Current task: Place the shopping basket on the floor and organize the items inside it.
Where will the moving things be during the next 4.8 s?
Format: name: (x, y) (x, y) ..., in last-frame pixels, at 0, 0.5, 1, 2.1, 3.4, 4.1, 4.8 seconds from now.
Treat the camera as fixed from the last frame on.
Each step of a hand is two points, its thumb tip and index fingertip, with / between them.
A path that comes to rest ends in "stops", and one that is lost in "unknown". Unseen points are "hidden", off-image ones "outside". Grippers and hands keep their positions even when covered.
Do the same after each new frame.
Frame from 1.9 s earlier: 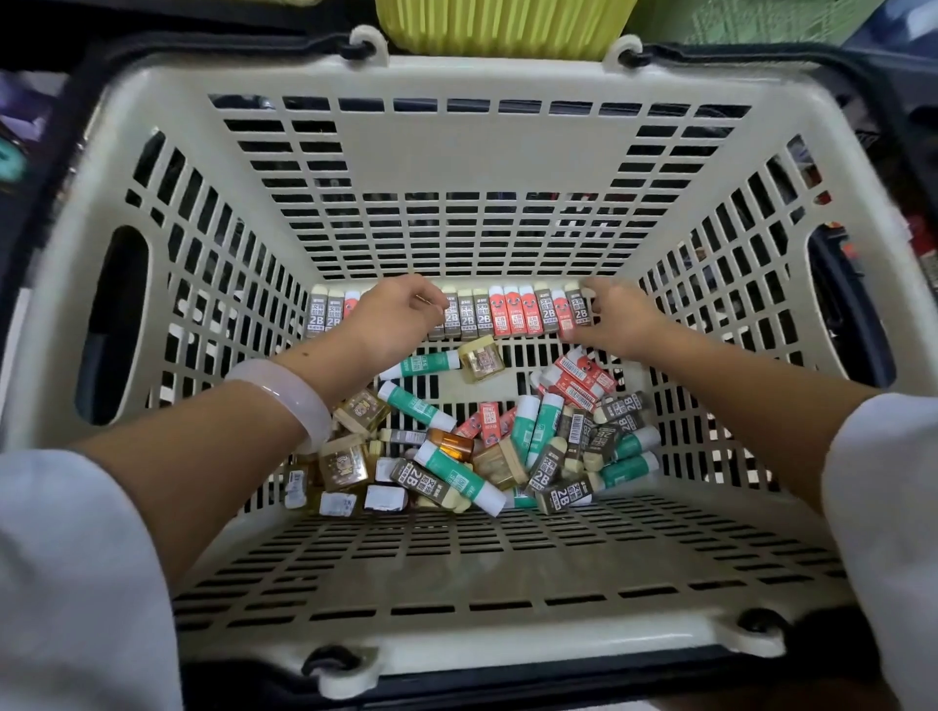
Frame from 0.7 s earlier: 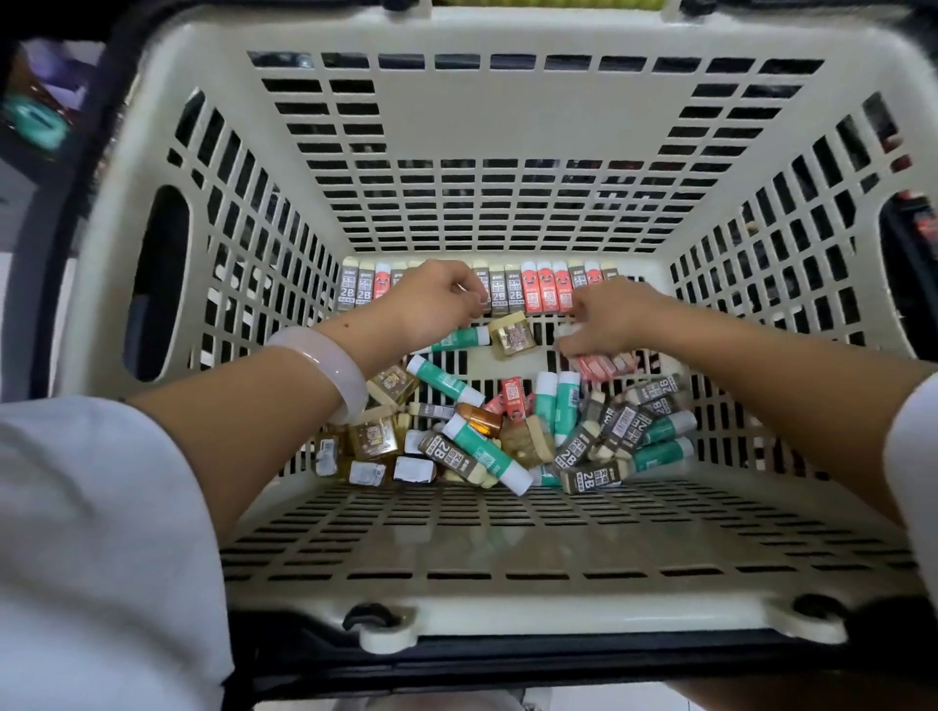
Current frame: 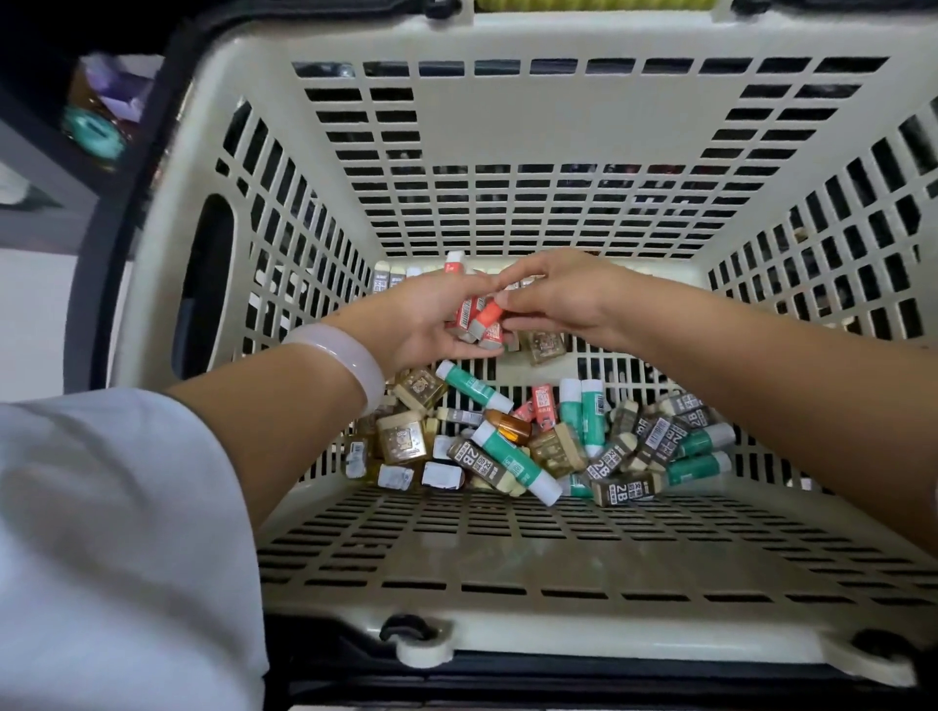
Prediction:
bunch of red erasers: (479, 317) (492, 289) (393, 284) (332, 302) (370, 301) (373, 300) (359, 292)
red eraser with white tip: hidden (532, 300) (558, 273) (591, 300) hidden (585, 305) (585, 305)
red eraser with white tip: hidden hidden hidden hidden (497, 294) (601, 290) (595, 300)
left hand: (500, 285)/(502, 296) (517, 296)/(517, 272) (419, 294)/(419, 270) (356, 307)/(359, 285) (406, 312)/(405, 309) (406, 309)/(399, 309) (400, 307)/(398, 297)
right hand: (491, 301)/(487, 294) (521, 272)/(526, 284) (552, 243)/(555, 256) (601, 301)/(600, 291) (497, 284)/(506, 273) (618, 295)/(621, 288) (379, 279)/(374, 283)

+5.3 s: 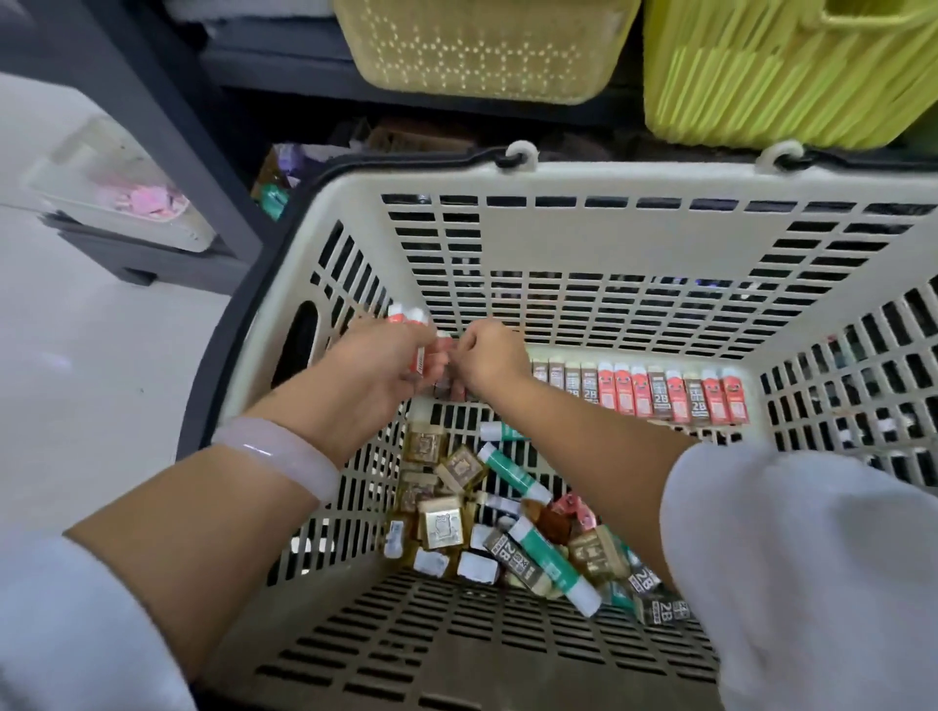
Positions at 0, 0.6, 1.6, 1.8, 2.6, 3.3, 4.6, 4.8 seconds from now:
bunch of red erasers: (412, 331) (416, 324) (439, 360) hidden hidden hidden hidden hidden
red eraser with white tip: hidden hidden (459, 350) (465, 371) stops
red eraser with white tip: (584, 503) (584, 503) (584, 503) (584, 503) (583, 503) (557, 487) (472, 364) (498, 367)
left hand: (439, 336)/(434, 329) (442, 337)/(434, 326) (445, 365)/(447, 364) (431, 360)/(434, 359) (515, 427)/(513, 439) (546, 462)/(548, 451) (466, 378)/(467, 374) (463, 384)/(468, 386)
right hand: (447, 339)/(456, 361) (429, 321)/(418, 336) (462, 337)/(470, 336) (468, 347)/(478, 342) (571, 483)/(546, 469) (552, 507)/(554, 494) (481, 344)/(473, 349) (500, 353)/(515, 351)

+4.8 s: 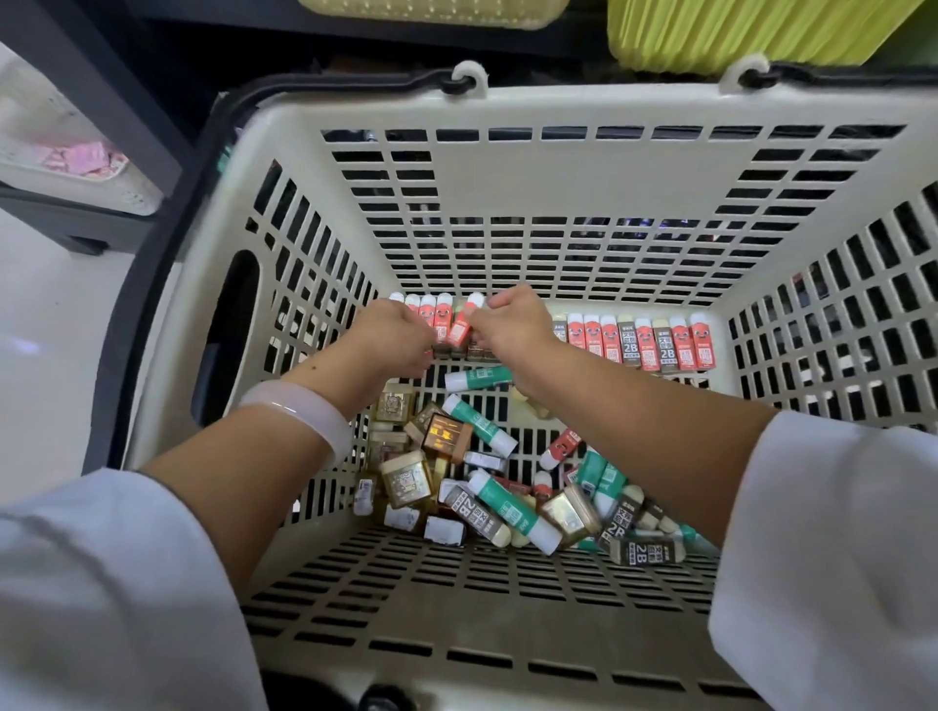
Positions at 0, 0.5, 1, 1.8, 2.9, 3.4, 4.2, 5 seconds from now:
red eraser with white tip: hidden hidden hidden (499, 481) (522, 469) (477, 317) stops
grey 2B eraser: (475, 513) (475, 513) (475, 513) (475, 513) (472, 517) (450, 340) (441, 313) (492, 312)
left hand: (429, 340)/(433, 341) (444, 342)/(459, 353) (486, 459)/(496, 454) (479, 469)/(492, 448) (466, 520)/(488, 486) (463, 359)/(458, 357) (455, 317)/(434, 321) (476, 321)/(478, 331)
right hand: (467, 307)/(482, 304) (461, 319)/(461, 328) (518, 437)/(510, 436) (526, 411)/(525, 410) (500, 459)/(497, 456) (480, 320)/(484, 324) (508, 310)/(508, 313) (505, 301)/(506, 296)

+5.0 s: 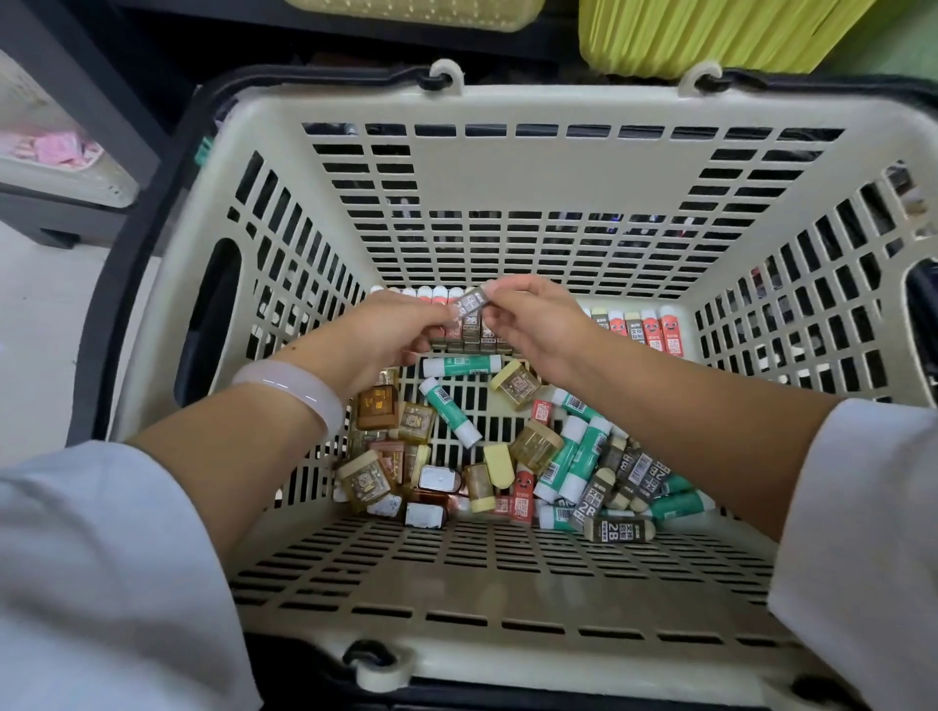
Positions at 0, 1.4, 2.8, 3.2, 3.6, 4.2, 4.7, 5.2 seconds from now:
grey 2B eraser: (471, 303) (487, 315) stops
bunch of grey 2B erasers: hidden hidden hidden (582, 434) (530, 350) (464, 335) (474, 331) (469, 343)
green glue stick: (585, 459) (585, 459) (587, 417) (593, 421) (602, 427) stops
left hand: (455, 312)/(458, 323) (488, 370)/(493, 378) (521, 440)/(521, 442) (523, 420)/(525, 425) (532, 341)/(550, 354) (479, 330)/(469, 338) (497, 347)/(496, 338) (483, 329)/(476, 353)
right hand: (483, 294)/(485, 289) (500, 333)/(494, 322) (642, 495)/(551, 446) (585, 456)/(548, 403) (523, 341)/(514, 330) (523, 297)/(544, 299) (493, 310)/(484, 309) (524, 300)/(527, 295)

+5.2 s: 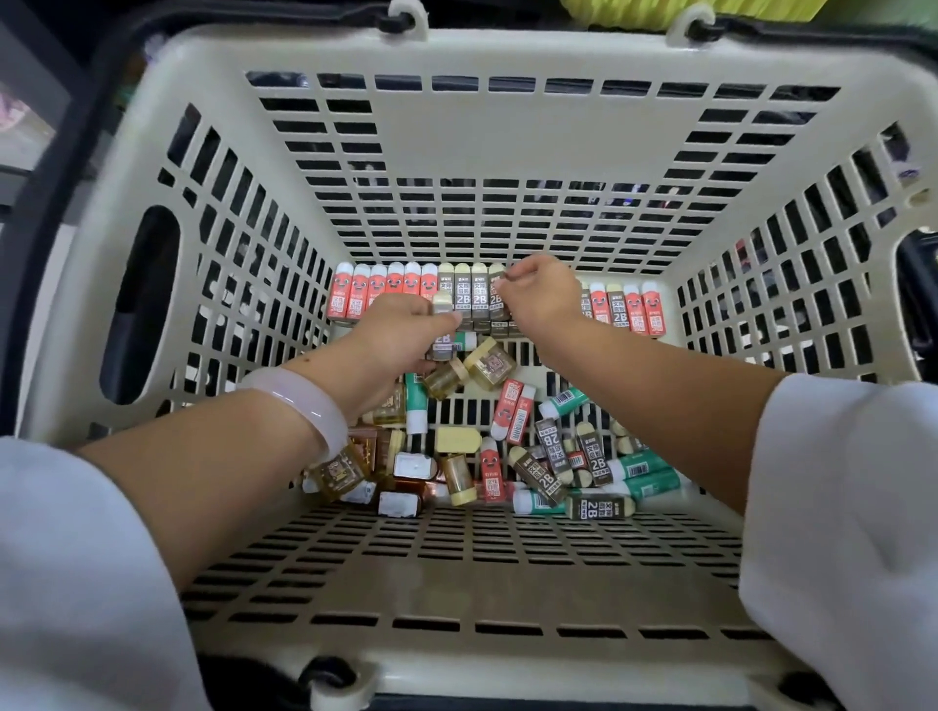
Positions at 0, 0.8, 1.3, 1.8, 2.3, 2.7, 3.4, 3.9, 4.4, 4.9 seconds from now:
grey 2B eraser: (536, 475) (536, 475) (536, 475) (527, 460) (504, 359) (475, 333) (460, 336) (441, 302) stops
grey 2B eraser: (554, 450) (554, 450) (554, 450) (554, 450) (554, 450) (541, 408) (519, 338) (561, 290) (533, 291) (534, 290)
grey 2B eraser: hidden hidden hidden hidden (545, 458) (531, 418) (507, 346) (488, 336) (485, 338) (481, 333)
red eraser with white tip: hidden hidden hidden hidden (554, 473) (533, 433) (495, 359) (482, 354) stops
left hand: (457, 307)/(450, 334) (437, 293)/(454, 285) (457, 310)/(483, 311) (492, 360)/(506, 369) (508, 370)/(502, 376) (488, 348)/(489, 339) (498, 320)/(502, 343) (470, 311)/(472, 325) (470, 309)/(470, 323) (463, 303)/(462, 314)
right hand: (501, 277)/(504, 272) (536, 278)/(539, 274) (544, 293)/(527, 290) (528, 475)/(512, 432) (510, 344)/(512, 369) (554, 463)/(522, 428) (496, 371)/(501, 322) (571, 268)/(592, 268) (531, 296)/(542, 295) (541, 297)/(537, 290)

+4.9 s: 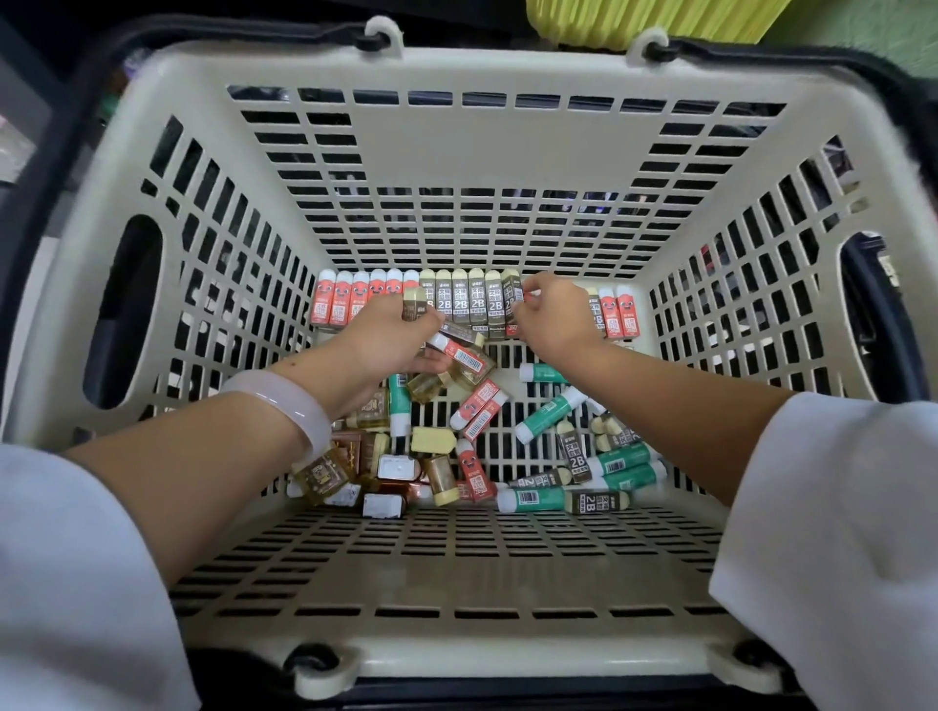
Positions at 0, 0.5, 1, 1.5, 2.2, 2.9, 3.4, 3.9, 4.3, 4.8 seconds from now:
grey 2B eraser: (415, 305) (414, 305) (413, 297) (413, 296) (417, 295) (434, 312) (456, 323) (560, 297) stops
grey 2B eraser: (462, 336) (461, 334) (464, 317) (534, 302) (527, 297) (527, 296) (527, 296) (527, 296) (527, 296) hidden
red eraser with white tip: (459, 353) (458, 353) (465, 337) (461, 339) (463, 320) (545, 300) stops
red eraser with white tip: (473, 405) (473, 405) (473, 405) (473, 405) (473, 405) (473, 405) (473, 405) (473, 405) (462, 420) (470, 339)
left hand: (444, 307)/(443, 318) (444, 307)/(442, 316) (449, 302)/(453, 310) (443, 314)/(442, 307) (446, 315)/(448, 305) (457, 292)/(460, 311) (473, 302)/(450, 316) (459, 344)/(468, 340) (450, 335)/(462, 335) (476, 299)/(484, 324)
right hand: (520, 301)/(516, 294) (493, 326)/(515, 297) (469, 308)/(464, 310) (542, 274)/(538, 272) (522, 301)/(521, 292) (551, 304)/(547, 299) (452, 333)/(451, 317) (572, 312)/(564, 300) (481, 416)/(440, 392) (463, 331)/(460, 295)

